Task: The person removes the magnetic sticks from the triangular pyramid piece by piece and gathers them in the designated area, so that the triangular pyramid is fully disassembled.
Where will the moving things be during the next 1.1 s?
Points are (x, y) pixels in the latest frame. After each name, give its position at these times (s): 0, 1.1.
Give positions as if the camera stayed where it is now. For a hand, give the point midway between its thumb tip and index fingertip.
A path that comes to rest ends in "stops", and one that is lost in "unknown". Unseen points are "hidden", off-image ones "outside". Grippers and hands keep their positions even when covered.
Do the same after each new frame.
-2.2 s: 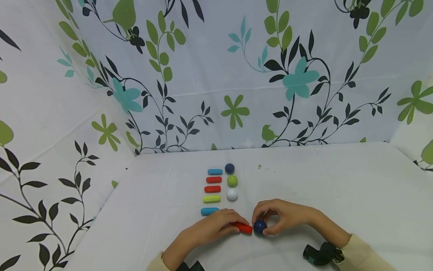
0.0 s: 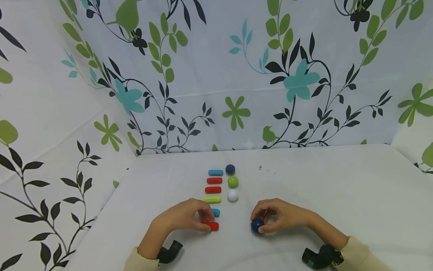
dark blue magnetic ball: (257, 225) (236, 210)
right hand: (252, 224) (231, 209)

